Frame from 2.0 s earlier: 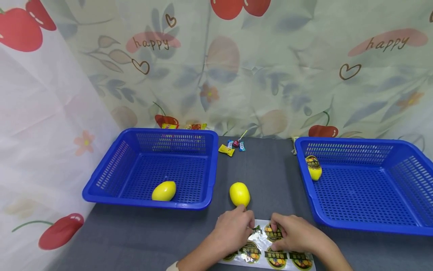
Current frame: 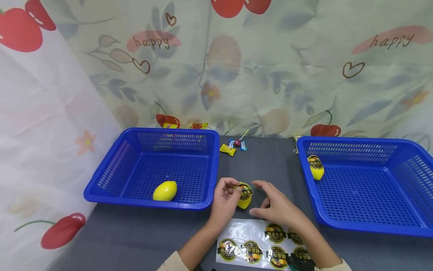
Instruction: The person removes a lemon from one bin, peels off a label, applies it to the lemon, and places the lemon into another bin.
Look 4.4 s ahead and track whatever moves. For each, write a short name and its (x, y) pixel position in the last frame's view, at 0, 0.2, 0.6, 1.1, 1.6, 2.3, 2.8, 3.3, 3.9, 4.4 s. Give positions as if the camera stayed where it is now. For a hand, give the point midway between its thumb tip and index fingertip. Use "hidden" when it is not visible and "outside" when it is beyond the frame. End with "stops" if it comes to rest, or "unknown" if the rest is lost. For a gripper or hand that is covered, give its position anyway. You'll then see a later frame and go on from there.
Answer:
yellow lemon: (244, 196) (244, 195) (246, 195) (247, 196) (247, 197) (248, 197) (249, 196) (252, 197) (252, 196) (255, 191)
round black and gold label: (244, 191) (242, 190) (242, 190) (242, 191) (240, 191) (245, 191) (247, 191) (251, 191) (251, 190) (254, 186)
right hand: (250, 194) (241, 191) (241, 194) (242, 195) (242, 195) (244, 195) (246, 194) (250, 194) (249, 194) (249, 189)

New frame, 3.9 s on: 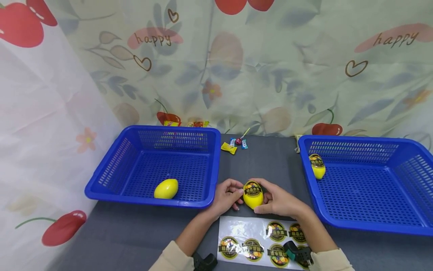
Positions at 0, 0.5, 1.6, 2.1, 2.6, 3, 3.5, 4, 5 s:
yellow lemon: (253, 195) (256, 190) (334, 156) (334, 166) stops
round black and gold label: (252, 189) (255, 185) (334, 152) (333, 161) stops
left hand: (243, 186) (243, 189) (243, 191) (244, 191) (244, 191) (244, 193) (256, 205) (192, 166) (180, 173)
right hand: (250, 193) (250, 187) (325, 155) (327, 165) unknown

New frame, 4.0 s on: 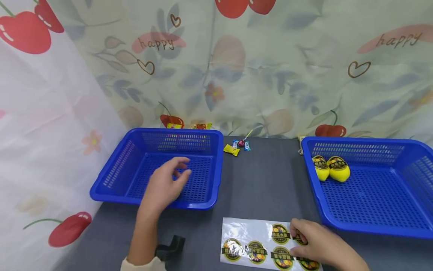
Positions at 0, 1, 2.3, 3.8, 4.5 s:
yellow lemon: (170, 190) (173, 186) (202, 176) (254, 186) (233, 182)
left hand: (195, 168) (183, 175) (209, 172) (260, 179) (274, 227)

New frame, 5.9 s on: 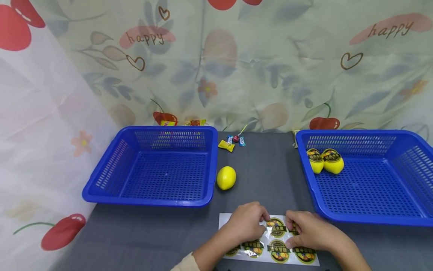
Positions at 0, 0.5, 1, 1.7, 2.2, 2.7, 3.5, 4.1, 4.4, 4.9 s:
left hand: (263, 221) (271, 227) (272, 226) (272, 223) stops

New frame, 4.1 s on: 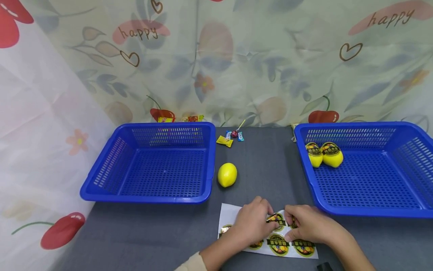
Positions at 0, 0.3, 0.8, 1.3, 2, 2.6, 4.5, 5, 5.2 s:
yellow lemon: (227, 175) (227, 175) (227, 175) (227, 175) (227, 175) (227, 175) (227, 175) (240, 180) (245, 182)
round black and gold label: (276, 222) (276, 222) (276, 222) (276, 222) (276, 222) (277, 221) (254, 177) stops
left hand: (272, 217) (273, 217) (271, 216) (265, 218) (265, 209) (269, 213) (247, 172) stops

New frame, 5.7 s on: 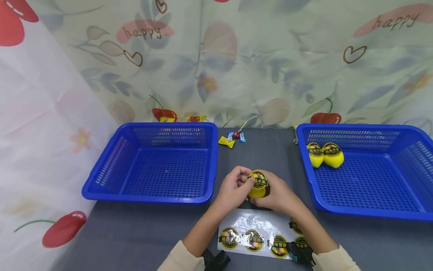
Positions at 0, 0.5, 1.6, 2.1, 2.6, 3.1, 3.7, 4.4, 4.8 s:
round black and gold label: (258, 180) (253, 182) (249, 180) (250, 180) stops

